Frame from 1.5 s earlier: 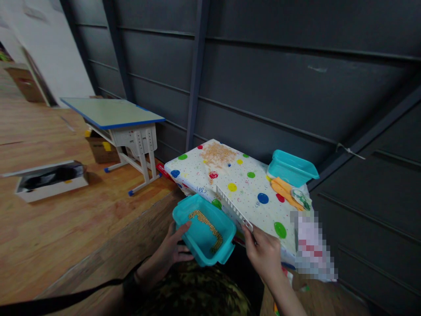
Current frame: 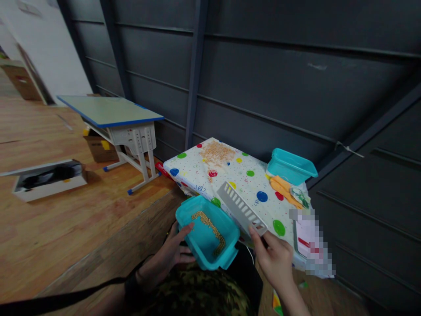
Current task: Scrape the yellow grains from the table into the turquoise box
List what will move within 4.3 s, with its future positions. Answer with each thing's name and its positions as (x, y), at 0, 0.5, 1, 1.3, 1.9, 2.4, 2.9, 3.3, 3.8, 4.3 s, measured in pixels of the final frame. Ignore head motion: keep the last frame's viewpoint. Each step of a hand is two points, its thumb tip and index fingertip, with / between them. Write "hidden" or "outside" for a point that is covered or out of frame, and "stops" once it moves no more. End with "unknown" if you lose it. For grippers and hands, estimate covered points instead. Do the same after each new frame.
turquoise plastic box with grains: (207, 233) (197, 221) (200, 223) (205, 229) (204, 228) (202, 224) stops
white slotted plastic scraper: (241, 211) (221, 180) (227, 185) (231, 204) (229, 202) (223, 185) (221, 188) (223, 189) stops
left hand: (198, 220)/(189, 220) (182, 214)/(176, 214) (186, 215)/(181, 215) (193, 217)/(186, 219) (191, 218)/(185, 218) (187, 215)/(182, 216) (186, 213)/(180, 215) stops
right hand: (251, 228)/(250, 242) (229, 187)/(236, 206) (236, 195)/(238, 212) (242, 223)/(240, 232) (237, 220)/(238, 237) (230, 193)/(233, 211) (228, 196)/(235, 217) (230, 199)/(237, 218) (233, 200)/(240, 219) (232, 200)/(240, 221)

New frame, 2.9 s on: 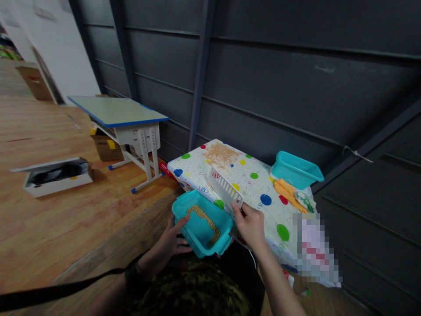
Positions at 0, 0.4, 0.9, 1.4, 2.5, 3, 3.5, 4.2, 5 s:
white slotted plastic scraper: (224, 190) (227, 191) (229, 191) (228, 194) (229, 194) (231, 200) (232, 198) (231, 194) (234, 202)
right hand: (232, 198)/(238, 219) (234, 201)/(240, 221) (236, 202)/(243, 222) (236, 203)/(244, 223) (238, 204)/(241, 222) (240, 210)/(249, 231) (242, 209)/(250, 228) (242, 203)/(249, 221) (245, 208)/(247, 223)

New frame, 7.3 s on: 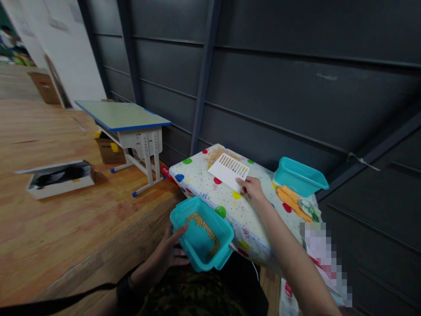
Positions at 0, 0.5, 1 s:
white slotted plastic scraper: (229, 171) (240, 171) (237, 169)
right hand: (232, 177)/(239, 183) (243, 176)/(247, 182) (242, 173)/(249, 185)

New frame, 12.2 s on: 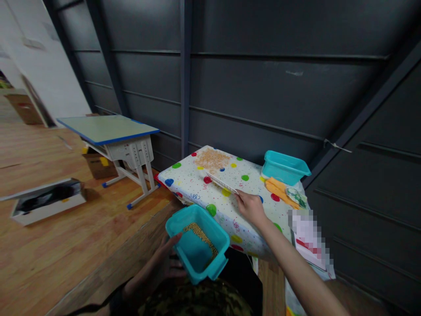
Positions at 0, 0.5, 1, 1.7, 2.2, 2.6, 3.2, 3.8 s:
turquoise plastic box with grains: hidden hidden (201, 245) (208, 244) (204, 236) (202, 234) stops
white slotted plastic scraper: (220, 183) (220, 184) (221, 184) (242, 204) (220, 223) (236, 197) (219, 215) (231, 191)
right hand: (236, 196)/(231, 195) (237, 195)/(231, 194) (235, 197)/(232, 199) (255, 224)/(249, 220) (236, 249)/(225, 238) (247, 215)/(240, 214) (239, 232)/(229, 226) (244, 203)/(240, 207)

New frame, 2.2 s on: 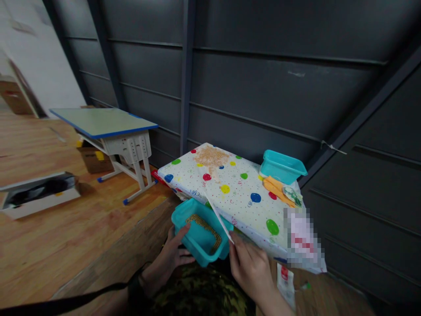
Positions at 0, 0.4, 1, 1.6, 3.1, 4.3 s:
white slotted plastic scraper: (220, 219) (235, 194) (218, 212) (230, 189) (222, 200) (229, 190)
right hand: (235, 245)/(224, 234) (246, 212)/(239, 211) (238, 228)/(228, 223) (243, 201)/(239, 205) (236, 214)/(230, 217) (237, 200)/(244, 217)

